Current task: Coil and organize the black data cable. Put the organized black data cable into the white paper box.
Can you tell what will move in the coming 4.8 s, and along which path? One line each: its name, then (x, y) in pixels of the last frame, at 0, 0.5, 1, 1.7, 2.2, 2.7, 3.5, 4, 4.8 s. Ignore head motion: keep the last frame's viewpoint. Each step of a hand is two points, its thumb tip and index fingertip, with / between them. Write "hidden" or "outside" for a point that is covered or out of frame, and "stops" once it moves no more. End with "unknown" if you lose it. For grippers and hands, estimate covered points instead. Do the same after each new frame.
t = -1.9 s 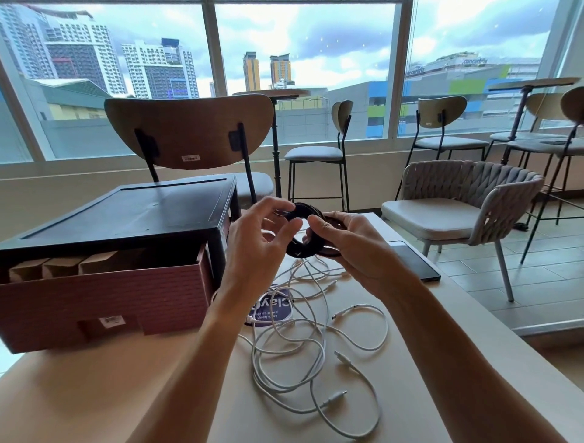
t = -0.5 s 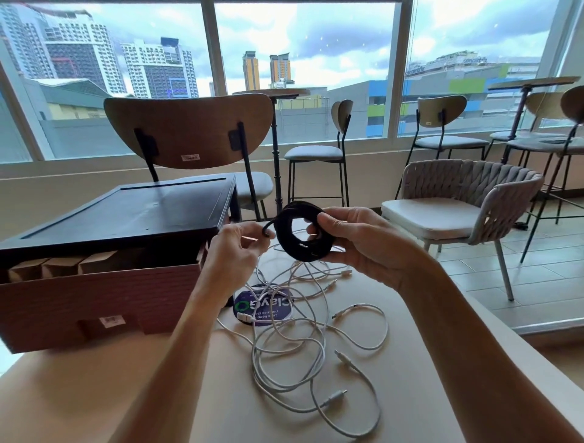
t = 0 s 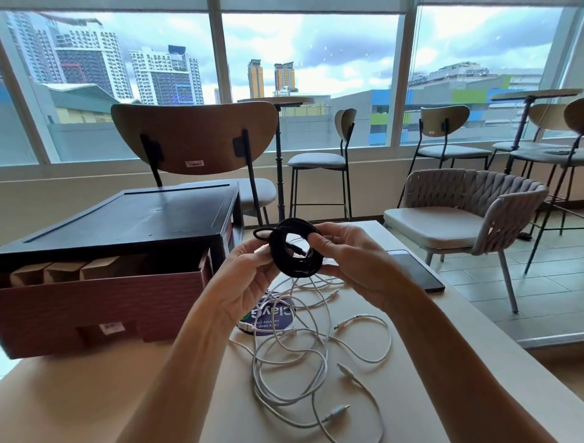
black data cable: (296, 248) (309, 243) (284, 235) (276, 233) (276, 231) (291, 233) (268, 260) (215, 343) (181, 436)
left hand: (280, 249)/(287, 240) (291, 247)/(306, 237) (284, 235)/(291, 228) (271, 232)/(270, 208) (267, 230)/(267, 210) (274, 222)/(278, 211) (251, 244)/(253, 235) (196, 319)/(202, 314) (138, 364)/(141, 359)
right hand: (310, 239)/(298, 239) (320, 234)/(308, 229) (298, 246)/(299, 236) (311, 242)/(311, 242) (313, 231)/(310, 215) (309, 231)/(305, 211) (289, 233)/(276, 235) (238, 311)/(228, 319) (200, 353)/(205, 339)

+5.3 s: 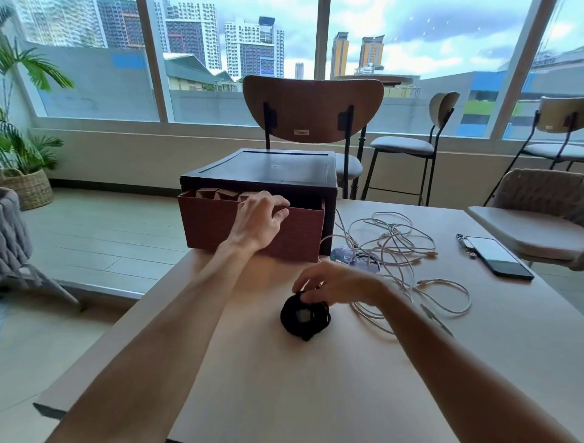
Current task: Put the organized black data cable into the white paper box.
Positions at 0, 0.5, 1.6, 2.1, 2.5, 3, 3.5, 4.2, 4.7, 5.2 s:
black data cable: (305, 316) (291, 347) stops
dark red plastic drawer: (253, 228) (249, 228) (234, 251) stops
white paper box: (248, 195) (248, 195) (248, 195) (249, 207) (252, 212) (266, 196) (293, 172) (291, 280) (292, 279) (295, 274)
left hand: (286, 210)/(287, 201) (283, 207)/(283, 204) (270, 223)/(272, 222) (238, 219)/(227, 204) (221, 205)/(235, 203) (229, 187)/(232, 175) (242, 131)/(240, 129) (251, 270)/(253, 262) (262, 289)/(247, 245) (264, 291)/(247, 243)
right hand: (301, 296)/(295, 293) (307, 229)/(302, 230) (324, 190)/(321, 181) (321, 192)/(322, 179) (321, 193)/(321, 180) (320, 191)/(319, 183) (330, 176)/(358, 157) (326, 296)/(340, 284) (306, 333)/(321, 335) (314, 337)/(309, 323)

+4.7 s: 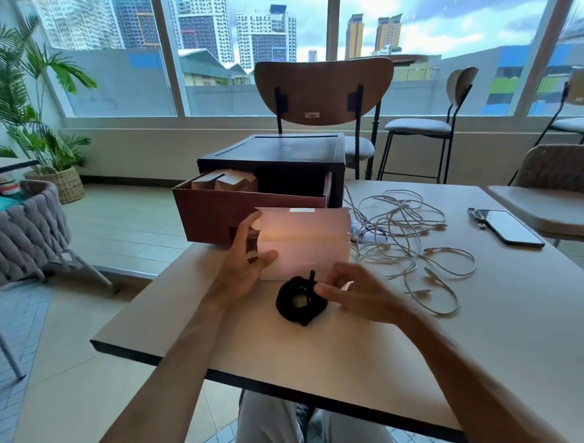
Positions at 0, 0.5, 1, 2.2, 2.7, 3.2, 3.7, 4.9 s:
black data cable: (302, 300) (298, 299) (335, 216) (299, 237) (302, 237) (301, 236) (318, 238) (307, 234)
white paper box: (303, 247) (305, 242) (303, 250) (299, 249) (301, 249) (294, 249) (294, 249) (273, 245)
left hand: (275, 251)/(261, 213) (276, 253)/(260, 211) (274, 254)/(258, 213) (263, 248)/(252, 208) (267, 249)/(256, 208) (291, 239)/(283, 232) (294, 253)/(309, 229) (325, 253)/(315, 262)
right hand: (314, 286)/(328, 290) (322, 291)/(317, 279) (360, 224)/(363, 215) (296, 243)/(296, 228) (316, 232)/(312, 235) (331, 246)/(328, 224) (326, 261)/(331, 214) (401, 237)/(396, 231)

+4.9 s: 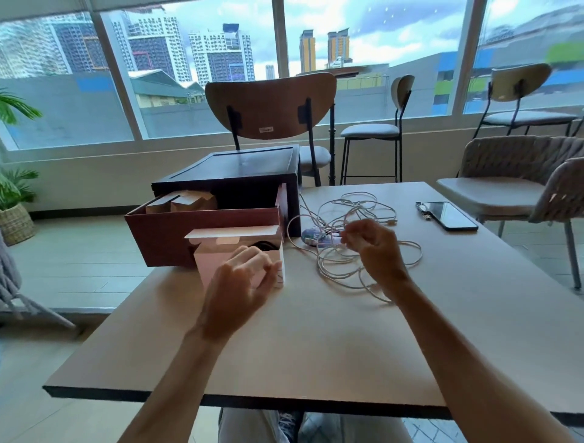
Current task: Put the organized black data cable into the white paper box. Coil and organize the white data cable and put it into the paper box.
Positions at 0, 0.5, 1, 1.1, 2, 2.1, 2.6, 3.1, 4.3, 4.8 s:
white data cable: (347, 268) (347, 268) (386, 215) (379, 208) (377, 167) (377, 159) (391, 157) (377, 155) (393, 143) (408, 149)
left hand: (278, 261)/(270, 271) (378, 284)/(382, 281) (380, 199)/(384, 199) (375, 186)/(380, 186) (366, 198)/(372, 202) (357, 185)/(364, 189) (378, 184)/(389, 183) (361, 155)/(372, 153) (365, 193)/(367, 193) (373, 177)/(374, 181)
right hand: (349, 237)/(344, 231) (400, 279)/(394, 276) (418, 200)/(403, 206) (410, 188)/(394, 191) (411, 154)/(403, 148) (412, 158)/(401, 153) (416, 163)/(418, 155) (376, 181)/(363, 176) (420, 132)/(406, 125) (428, 146)/(421, 141)

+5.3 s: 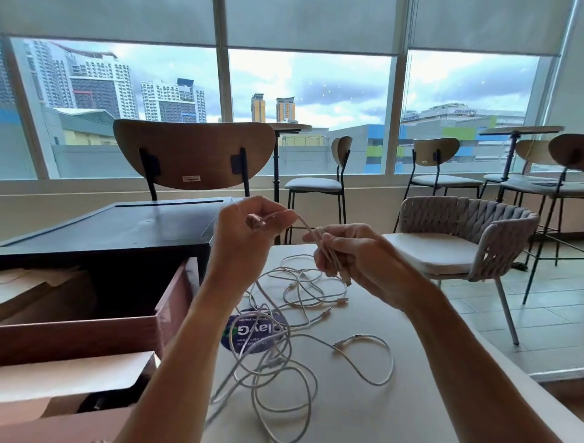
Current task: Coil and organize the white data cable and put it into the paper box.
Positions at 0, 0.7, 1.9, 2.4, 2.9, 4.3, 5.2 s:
white data cable: (330, 251) (325, 245) (354, 206) (362, 218) (374, 234) (343, 234) (339, 228)
left hand: (297, 212)/(294, 214) (281, 212)/(280, 227) (278, 245)/(283, 251) (290, 292)/(304, 299) (293, 278)/(302, 271) (285, 219)/(280, 213) (230, 216)/(237, 206)
right hand: (324, 238)/(304, 245) (332, 224)/(317, 236) (370, 194)/(346, 178) (358, 206)/(344, 194) (375, 225)/(361, 218) (352, 220)/(314, 218) (350, 215)/(324, 213)

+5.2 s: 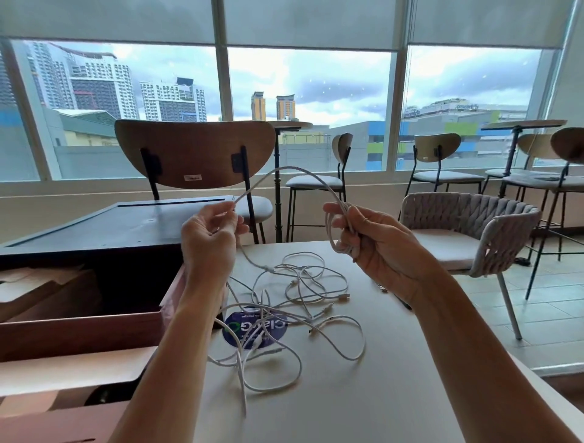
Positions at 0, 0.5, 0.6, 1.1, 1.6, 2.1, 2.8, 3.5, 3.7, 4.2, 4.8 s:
white data cable: (339, 224) (340, 223) (339, 227) (351, 222) (336, 245) (329, 246) (331, 252) (330, 243) (328, 249) (359, 225) (370, 234)
left hand: (232, 214)/(238, 204) (281, 246)/(286, 234) (289, 270)/(294, 264) (301, 269)/(309, 259) (311, 222)/(318, 203) (284, 207)/(294, 218) (311, 225)/(313, 235) (308, 217)/(305, 240) (314, 221)/(311, 244) (351, 268)/(353, 275) (343, 271)/(362, 271)
right hand: (350, 211)/(324, 210) (348, 208)/(325, 205) (345, 210)/(324, 208) (358, 204)/(337, 203) (341, 231)/(316, 232) (342, 237)/(316, 235) (334, 240)/(316, 240) (340, 229)/(314, 228) (340, 229)/(314, 233) (373, 201)/(352, 195) (371, 219)/(356, 215)

